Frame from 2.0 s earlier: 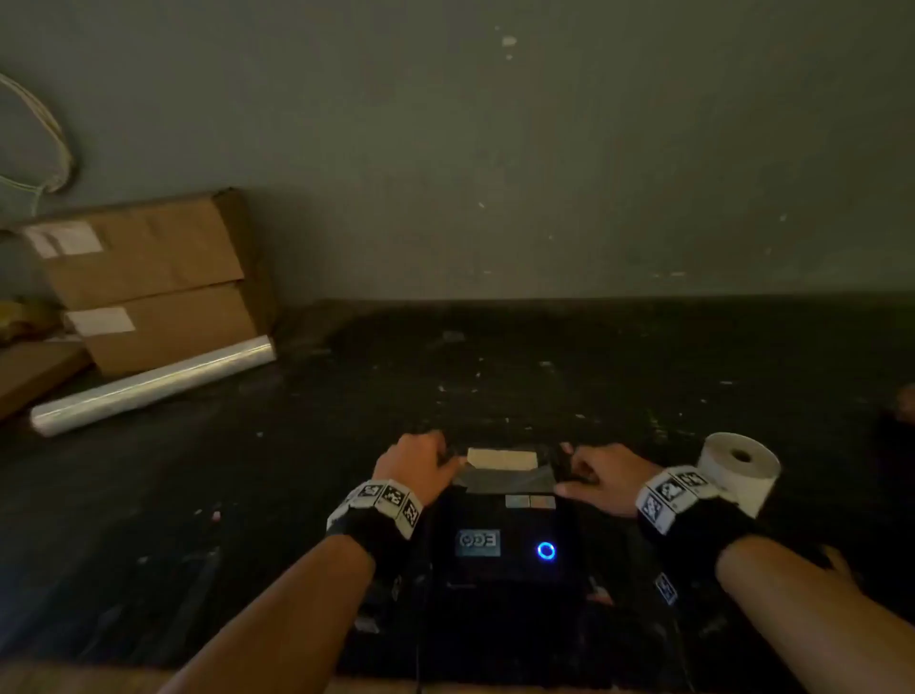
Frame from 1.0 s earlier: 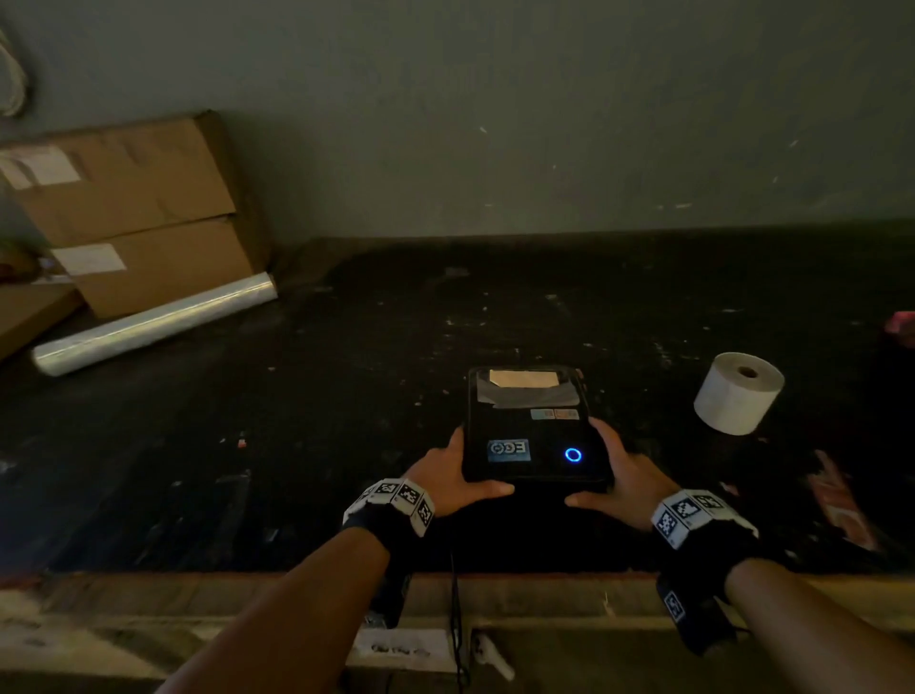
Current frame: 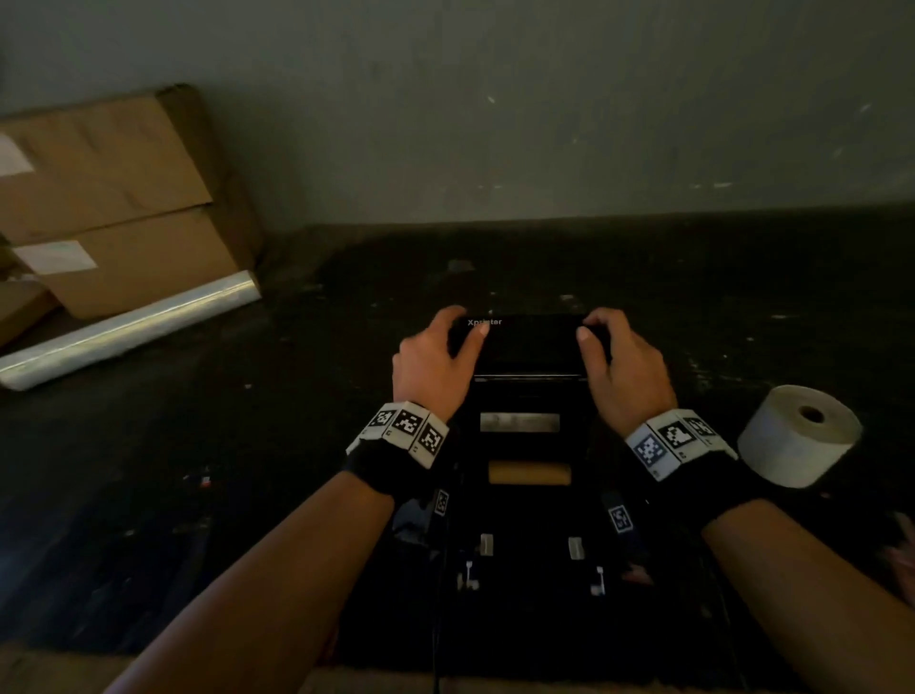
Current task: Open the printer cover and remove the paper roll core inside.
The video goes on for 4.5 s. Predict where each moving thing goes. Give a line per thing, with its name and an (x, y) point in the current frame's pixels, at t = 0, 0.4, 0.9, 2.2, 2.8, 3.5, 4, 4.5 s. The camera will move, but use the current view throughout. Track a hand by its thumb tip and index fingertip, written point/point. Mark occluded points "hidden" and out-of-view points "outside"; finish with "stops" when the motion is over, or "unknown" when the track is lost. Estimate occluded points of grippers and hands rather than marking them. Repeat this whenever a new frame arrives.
black label printer with hinged cover: (530, 351) (527, 324) (526, 332) (529, 343) stops
brown cardboard roll core: (529, 472) (529, 472) (529, 472) (527, 426) (616, 364) (736, 370) (715, 409) (718, 393)
black roll spindle bracket: hidden hidden hidden (576, 428) (674, 354) (859, 369) (832, 401) (845, 395)
left hand: (482, 322)/(460, 298) (469, 294)/(464, 286) (458, 342)/(465, 346) (485, 392)/(476, 428) (554, 379)/(563, 375) (698, 439)/(657, 434) (663, 494)/(635, 477) (687, 371)/(700, 394)
right hand: (581, 330)/(582, 322) (577, 293)/(570, 287) (593, 315)/(596, 307) (576, 428)/(572, 438) (681, 347)/(664, 346) (877, 355)/(846, 361) (853, 391)/(824, 393) (862, 386)/(831, 395)

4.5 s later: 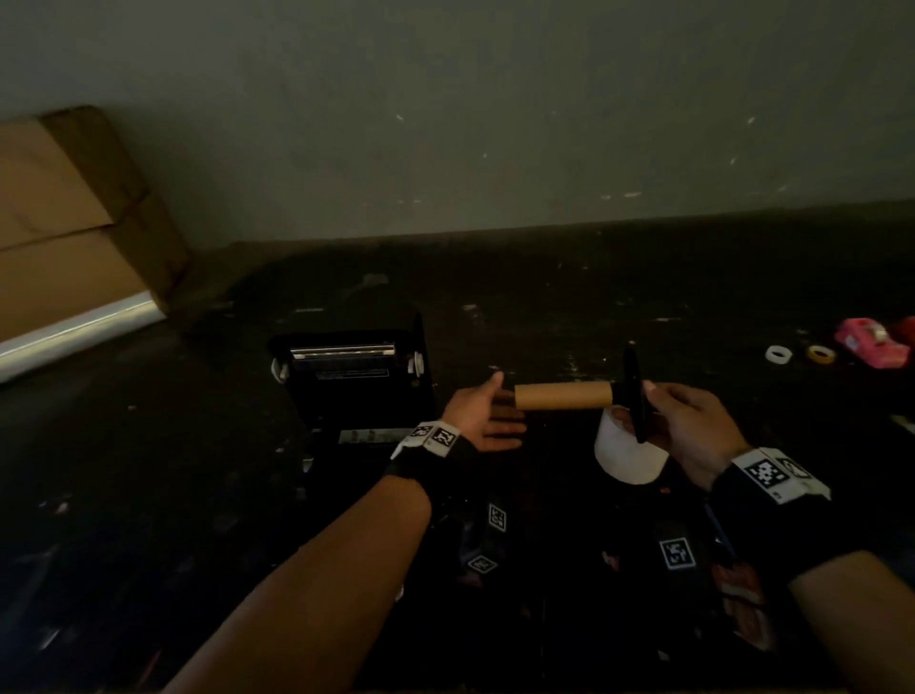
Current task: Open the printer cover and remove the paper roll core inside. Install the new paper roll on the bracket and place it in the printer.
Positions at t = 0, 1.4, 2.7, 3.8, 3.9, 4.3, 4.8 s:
brown cardboard roll core: (563, 396) (560, 492) stops
white paper roll: (631, 446) (631, 446) (632, 429) (569, 356) (562, 359) (553, 372) (552, 397)
black roll spindle bracket: (632, 393) (645, 505) hidden hidden hidden hidden hidden
left hand: (507, 376)/(518, 398) (539, 502)/(530, 496) (601, 422)/(614, 410) (548, 332)/(527, 324) (543, 333)/(522, 324) (535, 346)/(512, 335) (540, 370)/(515, 363)
right hand: (644, 385)/(622, 394) (658, 497)/(646, 512) (606, 433)/(632, 390) (599, 319)/(613, 307) (588, 321)/(595, 292) (567, 345)/(561, 339) (658, 373)/(655, 362)

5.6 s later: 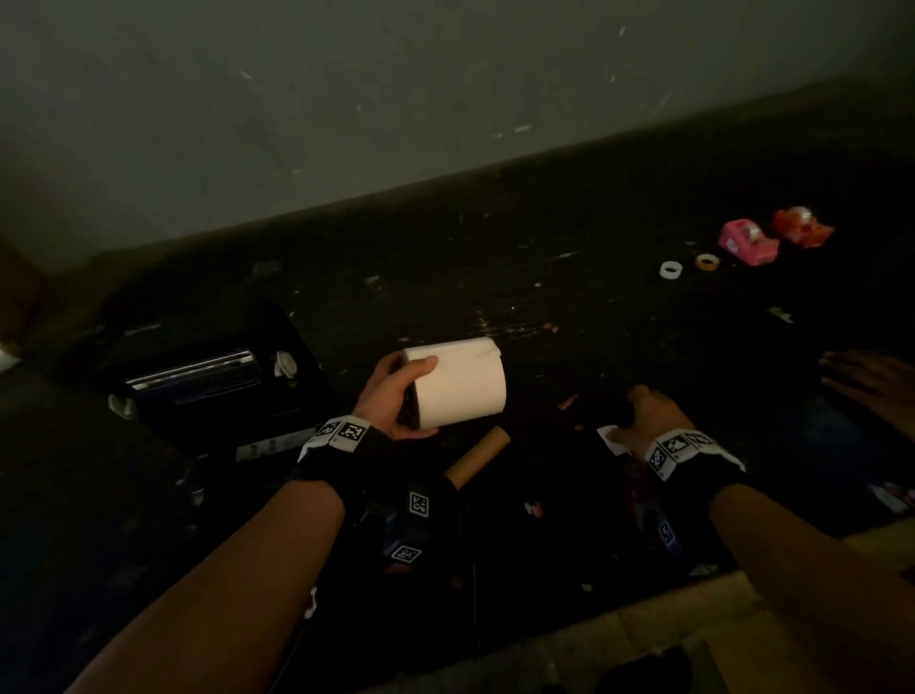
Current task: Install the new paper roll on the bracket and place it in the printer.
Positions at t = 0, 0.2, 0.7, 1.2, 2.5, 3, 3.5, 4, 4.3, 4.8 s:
white paper roll: (456, 382) (451, 380) (423, 370) (424, 332) (465, 336) (511, 373) (533, 393) (535, 404) (524, 391) (465, 337)
black roll spindle bracket: hidden (559, 443) (565, 425) (570, 317) (524, 330) hidden hidden hidden hidden hidden
black spindle end guide plate: hidden hidden hidden hidden hidden hidden hidden (409, 434) (422, 377) (400, 333)
left hand: (438, 358)/(418, 353) (433, 357)/(412, 352) (403, 347)/(385, 335) (396, 317)/(392, 294) (431, 316)/(433, 296) (432, 378)/(420, 364) (441, 478)/(410, 453) (434, 465)/(424, 454) (423, 382)/(421, 374) (378, 316)/(397, 312)
right hand: (606, 435)/(628, 405) (557, 426)/(576, 426) (565, 414)/(579, 407) (563, 310)/(581, 298) (485, 295)/(504, 281) (527, 339)/(540, 329) (549, 358)/(550, 361) (546, 364)/(557, 365) (540, 355)/(544, 359) (489, 303)/(494, 305)

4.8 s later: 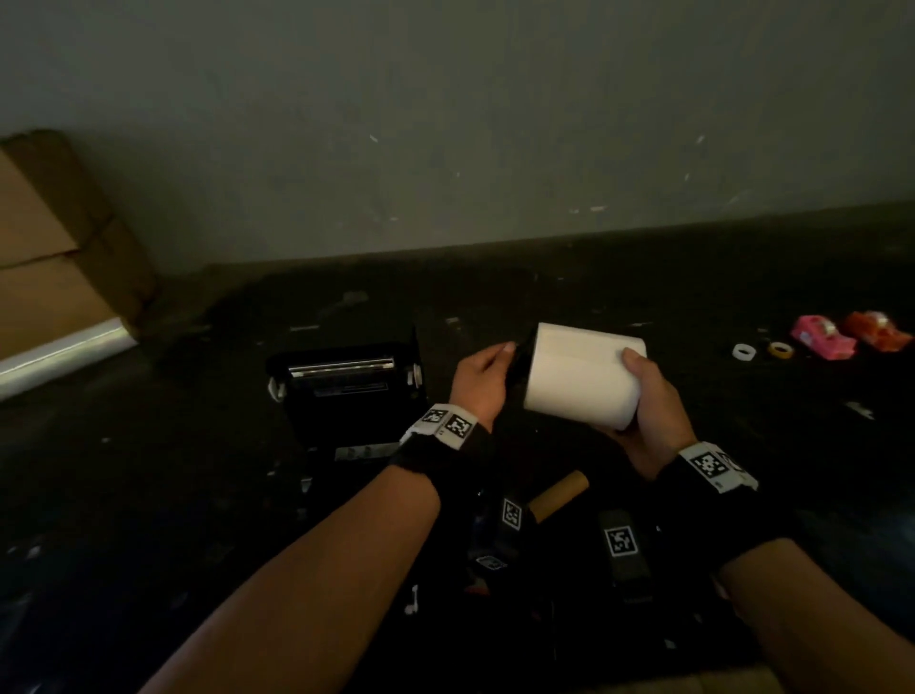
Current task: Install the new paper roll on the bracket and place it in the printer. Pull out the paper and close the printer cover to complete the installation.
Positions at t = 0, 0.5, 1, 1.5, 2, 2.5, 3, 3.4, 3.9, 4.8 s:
white paper roll: (583, 375) (501, 377) (331, 446) (332, 444) (359, 478) (363, 489) (365, 499) (357, 499) (360, 504) (359, 508)
black roll spindle bracket: hidden hidden (384, 436) (379, 435) (406, 476) (408, 486) (412, 494) hidden hidden hidden
black spindle end guide plate: (522, 363) (433, 372) (385, 409) (344, 441) (307, 469) (309, 481) (317, 493) (311, 490) hidden hidden
left hand: (509, 346)/(520, 345) (429, 333)/(449, 343) (299, 438)/(315, 424) (302, 443)/(315, 421) (334, 478)/(328, 439) (335, 496)/(322, 446) (344, 524)/(333, 480) (324, 511)/(313, 488) (324, 545)/(323, 545) (328, 544)/(328, 547)
right hand: (615, 348)/(611, 352) (523, 346)/(550, 331) (369, 398)/(377, 390) (380, 426)/(382, 421) (406, 476)/(408, 473) (413, 486)/(418, 481) (416, 493)/(421, 491) (383, 512)/(407, 530) (385, 543)/(401, 548) (389, 551)/(390, 562)

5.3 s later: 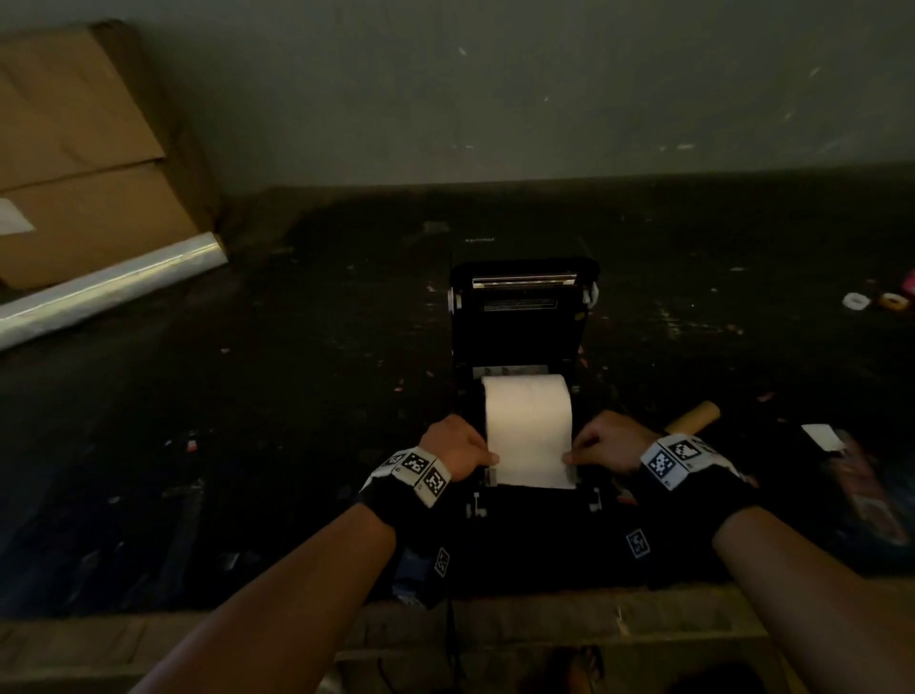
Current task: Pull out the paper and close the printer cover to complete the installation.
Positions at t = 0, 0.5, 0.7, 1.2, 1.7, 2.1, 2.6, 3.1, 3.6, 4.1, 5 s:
black label printer with hinged cover: (523, 285) (523, 285) (523, 285) (523, 285) (523, 285) (523, 285) (523, 285) (523, 285) (524, 284) (516, 285) (537, 412)
left hand: (496, 454)/(487, 454) (499, 454)/(487, 455) (497, 463)/(481, 458) (497, 460)/(477, 445) (522, 500)/(520, 473) (513, 491)/(496, 492) (520, 511)/(520, 501) (519, 525)/(521, 518) (474, 263)/(472, 260) (471, 243)/(458, 263) (510, 462)/(482, 437)
right hand: (562, 455)/(570, 463) (562, 457)/(570, 459) (560, 452)/(566, 459) (554, 476)/(550, 462) (556, 498)/(553, 492) (557, 495)/(550, 490) (560, 502)/(558, 500) (570, 530)/(562, 518) (582, 318)/(577, 319) (574, 238)/(577, 238) (590, 487)/(625, 439)

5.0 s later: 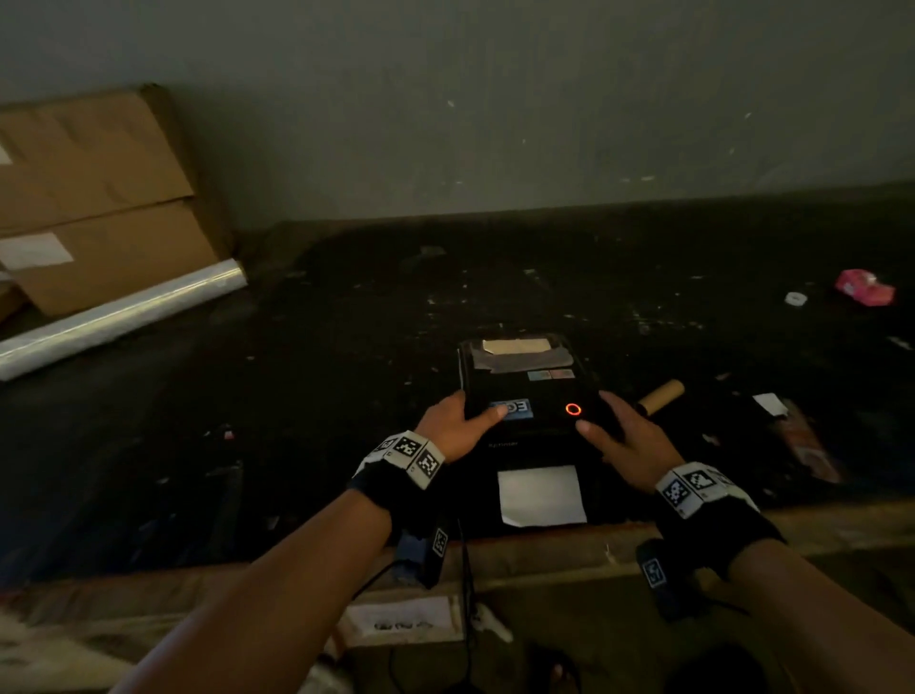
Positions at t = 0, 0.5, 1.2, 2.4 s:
left hand: (510, 407)/(485, 399) (514, 429)/(474, 390) stops

